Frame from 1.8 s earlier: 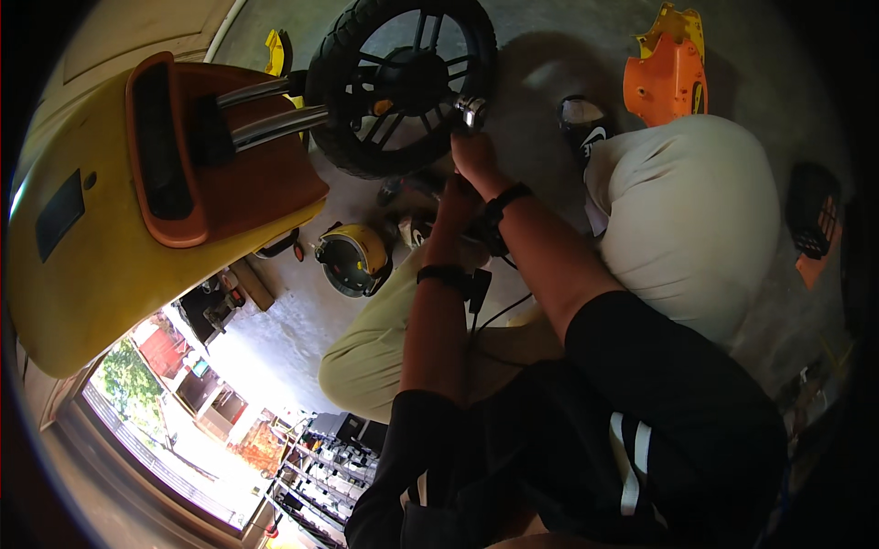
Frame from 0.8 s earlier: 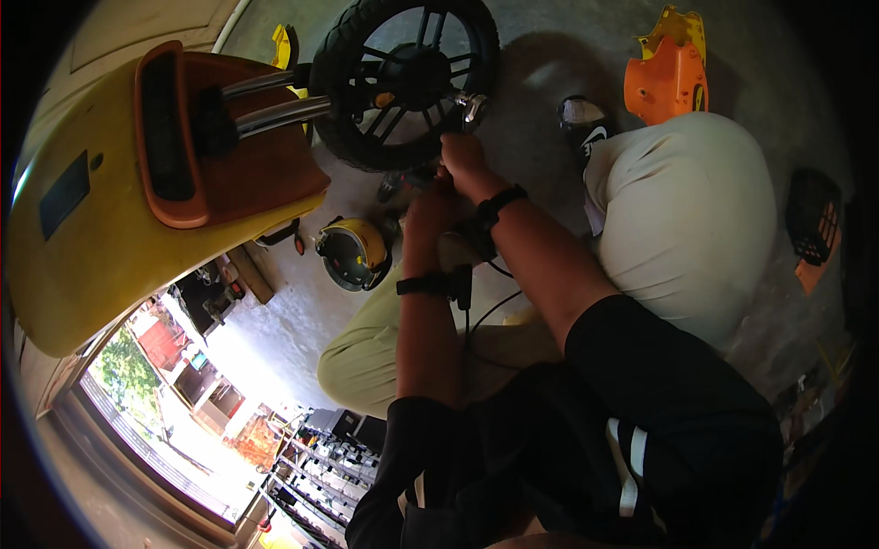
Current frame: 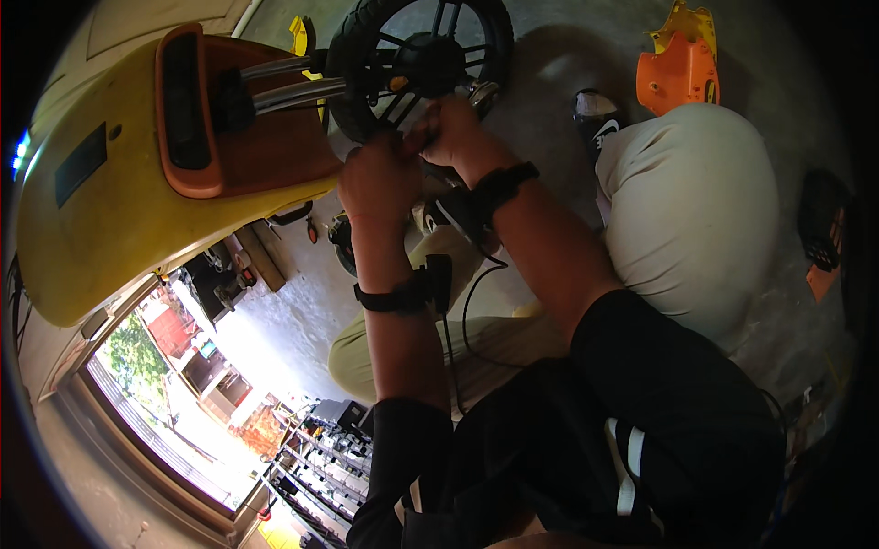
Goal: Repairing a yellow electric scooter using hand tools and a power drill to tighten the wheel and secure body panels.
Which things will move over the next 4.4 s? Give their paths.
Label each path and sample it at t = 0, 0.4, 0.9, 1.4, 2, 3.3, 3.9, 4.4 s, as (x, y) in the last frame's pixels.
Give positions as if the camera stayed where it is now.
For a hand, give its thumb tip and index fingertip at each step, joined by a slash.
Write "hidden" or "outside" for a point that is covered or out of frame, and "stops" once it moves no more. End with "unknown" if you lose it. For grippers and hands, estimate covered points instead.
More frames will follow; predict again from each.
ratchet wrench with red handle: (442, 121) (440, 123) (444, 133) (452, 134) (462, 136) (494, 129) (452, 136) (437, 117)
left hand: (416, 149)/(399, 142) (414, 157)/(396, 139) (420, 169)/(408, 166) (433, 176)/(420, 174) (450, 163)/(448, 166) (509, 169)/(499, 154) (445, 180)/(433, 166) (406, 129)/(396, 132)
right hand: (431, 99)/(430, 104) (429, 101)/(426, 106) (435, 112)/(425, 120) (439, 118)/(435, 126) (453, 121)/(443, 133) (479, 110)/(480, 121) (435, 122)/(427, 128) (425, 91)/(420, 96)

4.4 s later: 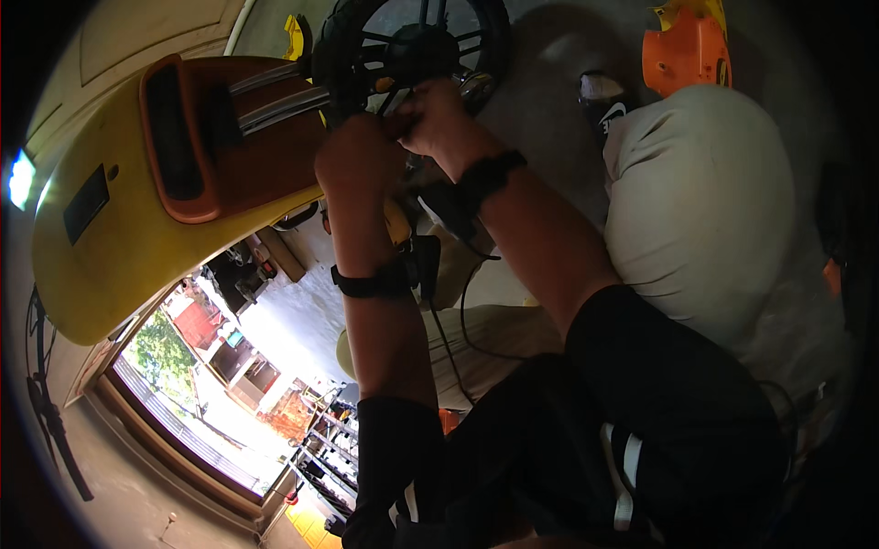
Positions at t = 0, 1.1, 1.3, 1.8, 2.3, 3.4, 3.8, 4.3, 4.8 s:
ratchet wrench with red handle: (431, 113) (466, 124) (469, 132) (466, 132) (466, 131) (473, 116) (468, 131) stops
small orange plastic cap: (383, 84) (383, 84) (383, 84) (383, 87) hidden hidden (595, 43) stops
left hand: (398, 129)/(390, 132) (459, 168)/(456, 160) (417, 117)/(409, 126) (396, 74)/(414, 104) (398, 97)/(404, 110) (450, 91)/(450, 88) (411, 85)/(417, 101) stops
right hand: (419, 86)/(414, 91) (442, 111)/(445, 123) (458, 112)/(452, 124) (451, 116)/(445, 132) (452, 103)/(447, 127) (445, 102)/(457, 107) (456, 108)/(448, 137) (454, 117)/(449, 126) (457, 115)/(448, 128)

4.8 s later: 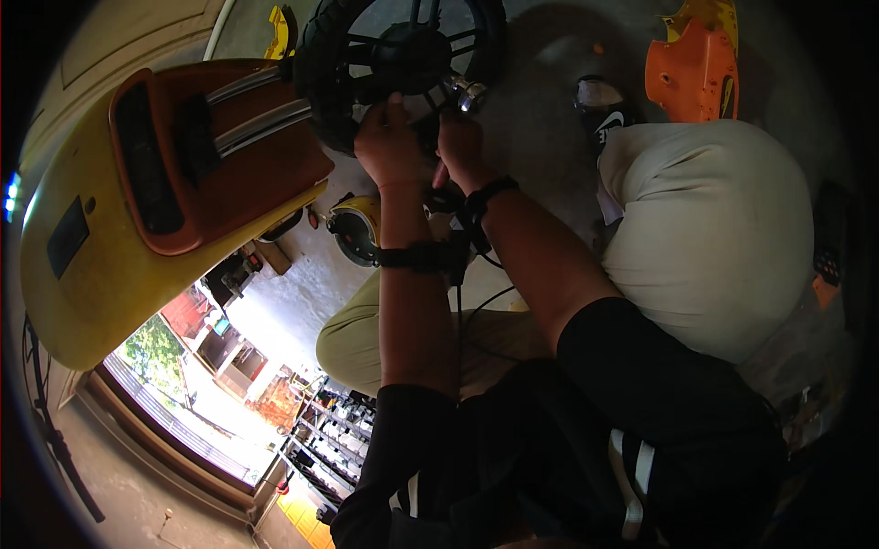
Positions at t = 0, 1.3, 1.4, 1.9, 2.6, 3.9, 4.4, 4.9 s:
ratchet wrench with red handle: (457, 133) (480, 114) (478, 114) (480, 120) (468, 129) (469, 21) (443, 44) (479, 19)
left hand: (395, 96)/(400, 108) (480, 166)/(465, 151) (484, 169)/(468, 152) (483, 165)/(467, 151) (465, 166)/(449, 157) (390, 143)/(394, 136) (427, 130)/(427, 123) (433, 136)/(433, 128)
right hand: (447, 116)/(437, 130) (456, 100)/(465, 122) (455, 99)/(465, 122) (458, 118)/(463, 121) (469, 156)/(453, 145) (424, 7)/(438, 2) (407, 51)/(417, 37) outside

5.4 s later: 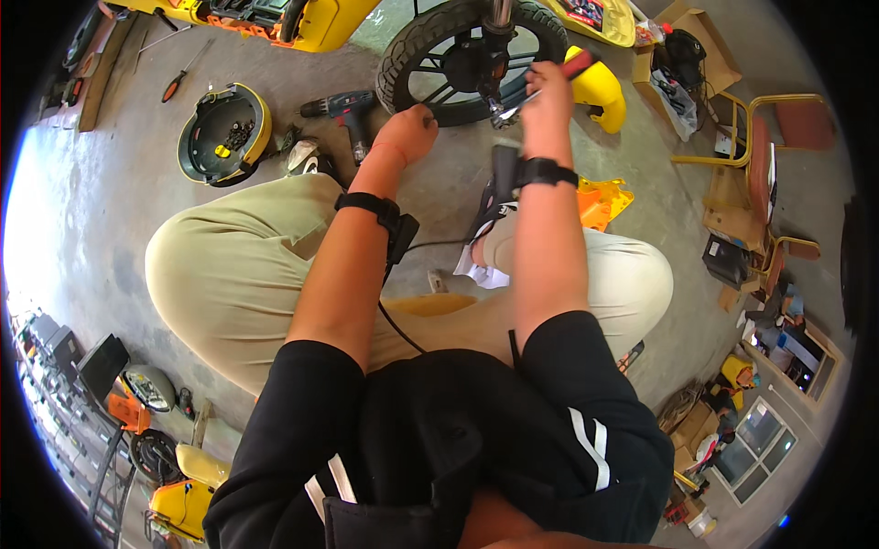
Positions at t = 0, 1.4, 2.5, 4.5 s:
ratchet wrench with red handle: (545, 88) (500, 91) (554, 105) (491, 79)
left hand: (434, 122)/(428, 118) (432, 132)/(427, 126) (430, 137)/(424, 130) (424, 142)/(419, 133)
right hand: (536, 64)/(543, 70) (485, 77)/(494, 85) (564, 77)/(560, 88) (470, 68)/(483, 77)

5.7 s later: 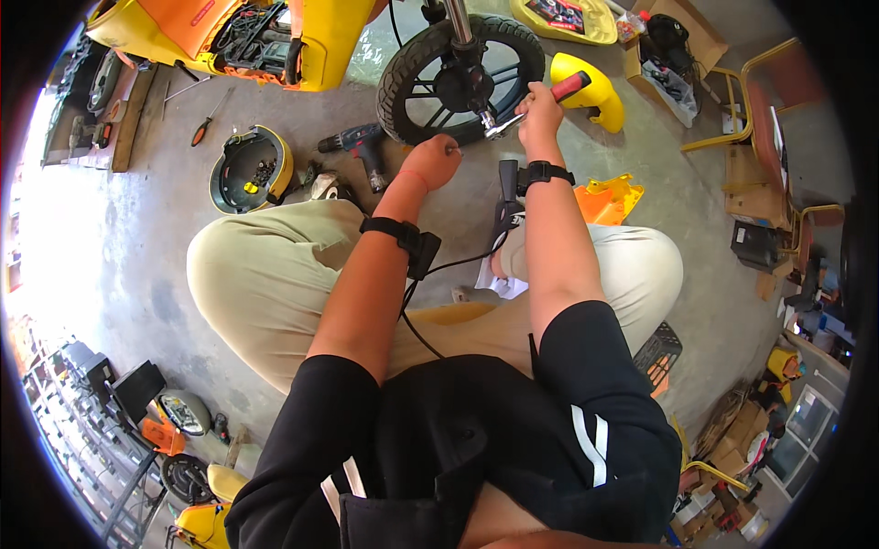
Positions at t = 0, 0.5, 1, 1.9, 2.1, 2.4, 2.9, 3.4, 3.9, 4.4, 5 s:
ratchet wrench with red handle: (537, 107) (538, 108) (509, 149) (538, 137) (499, 134) (505, 132) (463, 137) (431, 219) hidden hidden hidden
left hand: (456, 150)/(452, 145) (444, 150)/(442, 147) (457, 144)/(450, 147) (413, 154)/(413, 126) (371, 155)/(369, 126) (366, 126)/(366, 92) (368, 112)/(367, 91) (313, 120)/(306, 110) (309, 106)/(305, 97) (319, 112)/(316, 101) (308, 86)/(296, 88)
right hand: (533, 83)/(537, 94) (541, 82)/(546, 96) (513, 114)/(521, 130) (594, 100)/(571, 100) (580, 100)/(564, 97) (585, 148)/(571, 121) (504, 142)/(501, 129) (439, 213)/(444, 207) (365, 195)/(369, 189) (357, 194)/(372, 185) (344, 156)/(345, 161)

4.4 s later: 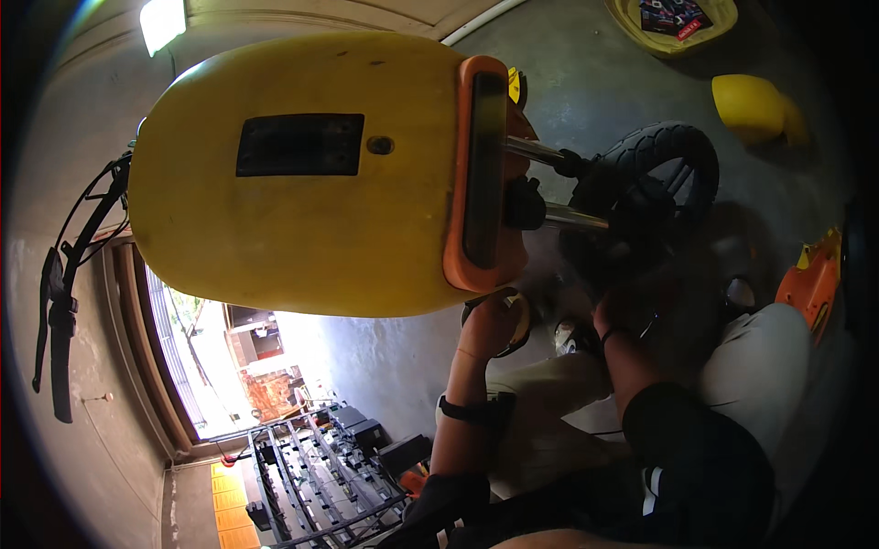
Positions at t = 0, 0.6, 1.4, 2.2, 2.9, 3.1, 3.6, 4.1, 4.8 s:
blue cordless power drill: (585, 297) (582, 293) (446, 433) (615, 30) (558, 53) (565, 68) (552, 61) (547, 53) (518, 13)
left hand: (516, 307)/(513, 292) (494, 300)/(489, 293) (381, 334)/(392, 323) (442, 321)/(427, 300) (498, 265)/(417, 252) (496, 267)/(412, 254) (505, 264)/(414, 251) stops
right hand: (596, 307)/(609, 292) (566, 299)/(569, 300) (475, 437)/(467, 416) (639, 175)/outside (592, 168)/(527, 85) (596, 184)/(523, 83) (589, 171)/(529, 94) (584, 164)/(521, 95) (553, 124)/(514, 66)

